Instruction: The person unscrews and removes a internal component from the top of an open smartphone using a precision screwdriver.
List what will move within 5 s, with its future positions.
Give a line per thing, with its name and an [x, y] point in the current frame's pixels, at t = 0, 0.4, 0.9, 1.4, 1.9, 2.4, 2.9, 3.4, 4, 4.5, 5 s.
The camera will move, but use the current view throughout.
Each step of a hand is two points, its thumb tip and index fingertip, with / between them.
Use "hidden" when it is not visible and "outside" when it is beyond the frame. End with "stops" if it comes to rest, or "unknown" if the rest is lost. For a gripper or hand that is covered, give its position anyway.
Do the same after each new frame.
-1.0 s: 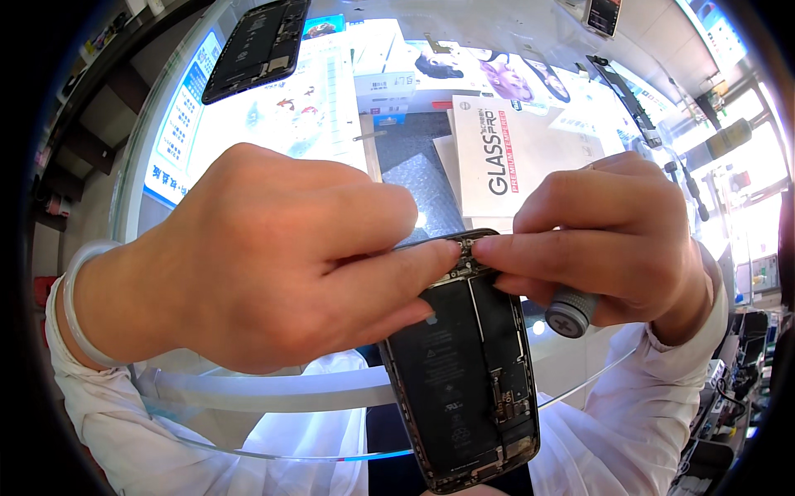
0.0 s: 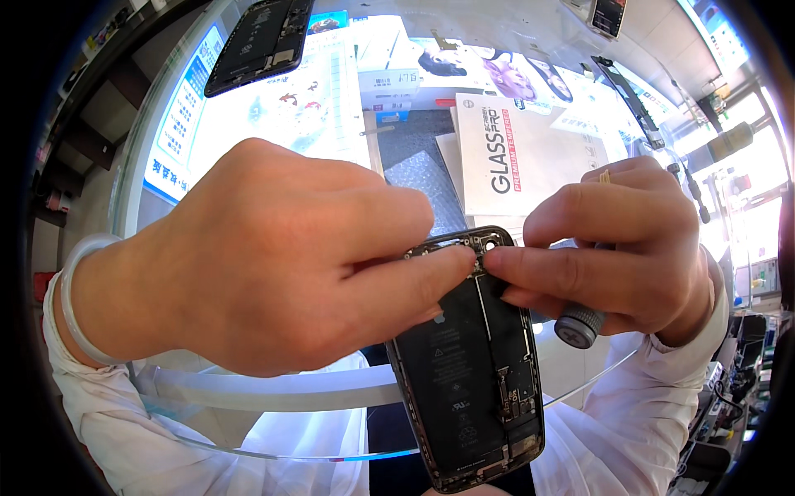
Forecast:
gray precision screwdriver: [580, 322] [575, 331] [581, 330] [573, 323] [572, 325] [569, 320] [579, 315] [560, 304] [555, 309] [558, 310] [602, 260]
left hand: [394, 297]/[448, 255] [392, 296]/[447, 253] [390, 294]/[444, 251] [390, 292]/[444, 249] [385, 294]/[444, 252] [388, 291]/[447, 248] [386, 297]/[440, 248] [394, 296]/[440, 244] [392, 293]/[438, 242] [392, 290]/[442, 243] [392, 267]/[435, 217]
right hand: [519, 292]/[514, 258] [524, 293]/[519, 260] [531, 290]/[519, 259] [525, 283]/[517, 260] [528, 280]/[518, 258] [520, 281]/[510, 259] [518, 280]/[505, 251] [507, 269]/[491, 240] [512, 266]/[496, 238] [517, 258]/[504, 232] [528, 226]/[522, 192]

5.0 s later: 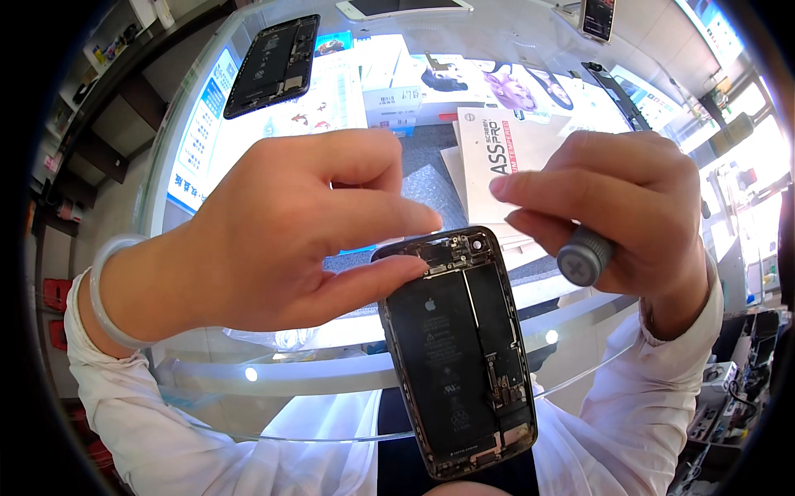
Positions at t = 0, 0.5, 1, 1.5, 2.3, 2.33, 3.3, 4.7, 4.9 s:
gray precision screwdriver: [585, 255] [554, 288] [556, 293] [553, 294] [557, 286] [556, 288] [562, 298] [612, 217] [582, 282]
left hand: [392, 269]/[429, 224] [394, 273]/[426, 233] [393, 275]/[424, 236] [392, 278]/[420, 238] [396, 292]/[430, 258] [397, 293]/[432, 260] [389, 291]/[433, 253] [395, 311]/[428, 254] [395, 311]/[430, 254]
right hand: [514, 229]/[504, 197] [504, 259]/[475, 235] [511, 259]/[482, 244] [501, 266]/[473, 244] [505, 259]/[477, 244] [505, 259]/[478, 245] [520, 265]/[487, 246] [516, 199]/[507, 173] [503, 262]/[487, 244]

